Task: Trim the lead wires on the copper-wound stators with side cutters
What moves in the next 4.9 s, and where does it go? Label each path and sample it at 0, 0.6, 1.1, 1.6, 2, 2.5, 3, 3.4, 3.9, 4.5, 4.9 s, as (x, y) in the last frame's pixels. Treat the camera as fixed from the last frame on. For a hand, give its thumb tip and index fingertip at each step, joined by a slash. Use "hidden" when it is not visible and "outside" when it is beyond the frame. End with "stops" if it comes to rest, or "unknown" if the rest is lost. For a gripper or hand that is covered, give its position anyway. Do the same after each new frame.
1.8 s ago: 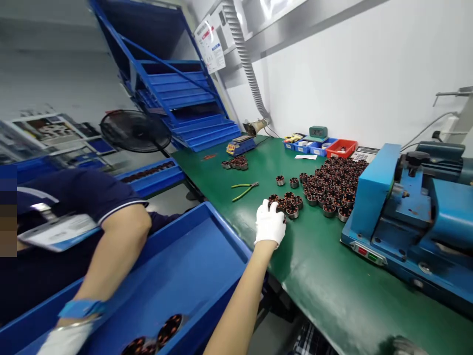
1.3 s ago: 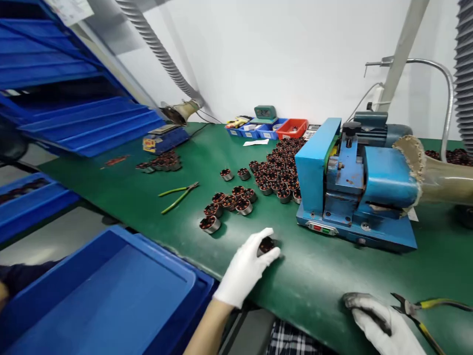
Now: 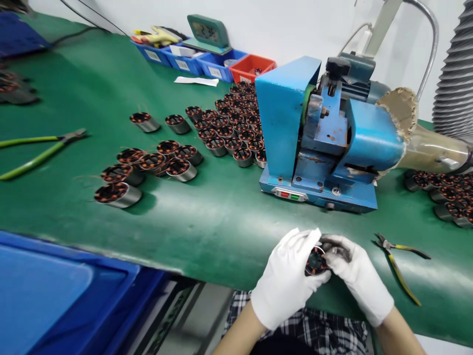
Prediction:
copper-wound stator: (316, 260) (316, 261) (327, 265) (325, 265) (324, 265) (323, 266) (335, 306) (341, 291) (327, 289) (314, 262) (320, 267)
left hand: (324, 272)/(320, 233) (326, 273)/(323, 249) (352, 309)/(327, 231) (329, 264)/(332, 260) (329, 262)/(333, 267) (329, 280)/(323, 248) (331, 312)/(362, 294) (338, 297)/(346, 261) (335, 301)/(344, 289) (322, 276)/(323, 255) (333, 274)/(332, 250)
right hand: (326, 252)/(324, 239) (334, 245)/(329, 246) (339, 286)/(323, 255) (337, 254)/(342, 271) (351, 266)/(340, 258) (349, 264)/(330, 262) (355, 277)/(351, 296) (359, 280)/(353, 289) (350, 270)/(346, 282) (345, 262)/(328, 261) (387, 257)/(401, 234)

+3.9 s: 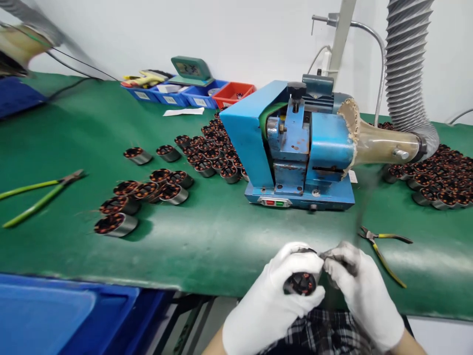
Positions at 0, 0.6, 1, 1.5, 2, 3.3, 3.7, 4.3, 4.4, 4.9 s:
copper-wound stator: (302, 279) (299, 261) (304, 264) hidden hidden (289, 263) (297, 266) (311, 269) (313, 272) (315, 282)
yellow-and-black side cutters: (379, 245) (379, 245) (379, 245) (363, 294) hidden (381, 221) (402, 231) (380, 242) stops
left hand: (315, 291)/(319, 277) (310, 273)/(308, 253) (317, 269)/(314, 247) (314, 270)/(323, 275) (317, 272)/(324, 274) (292, 271)/(287, 237) (306, 278)/(303, 251) (337, 292)/(328, 258) unknown
right hand: (326, 261)/(324, 272) (330, 257)/(315, 259) (373, 247)/(383, 224) (357, 300)/(352, 291) unknown

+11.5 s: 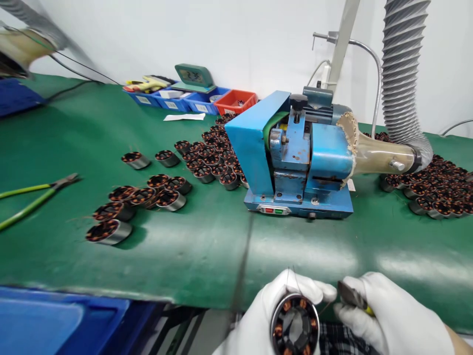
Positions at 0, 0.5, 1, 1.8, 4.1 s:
copper-wound stator: (295, 326) (305, 300) (327, 288) (338, 285) hidden
yellow-and-black side cutters: (356, 300) (354, 258) (359, 262) (359, 262) (367, 259)
left hand: (310, 339)/(317, 303) (329, 325)/(322, 267) unknown
right hand: (332, 300)/(347, 312) (360, 262)/(347, 239) (313, 303)/(322, 264) unknown

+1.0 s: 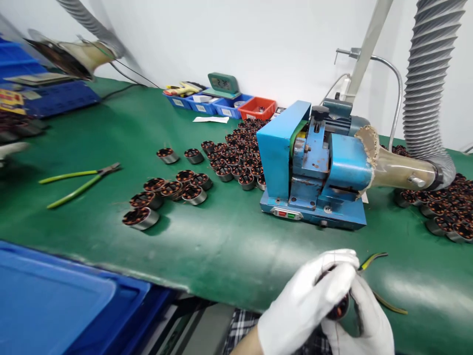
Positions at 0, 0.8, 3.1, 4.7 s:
copper-wound stator: (336, 299) (353, 295) hidden hidden

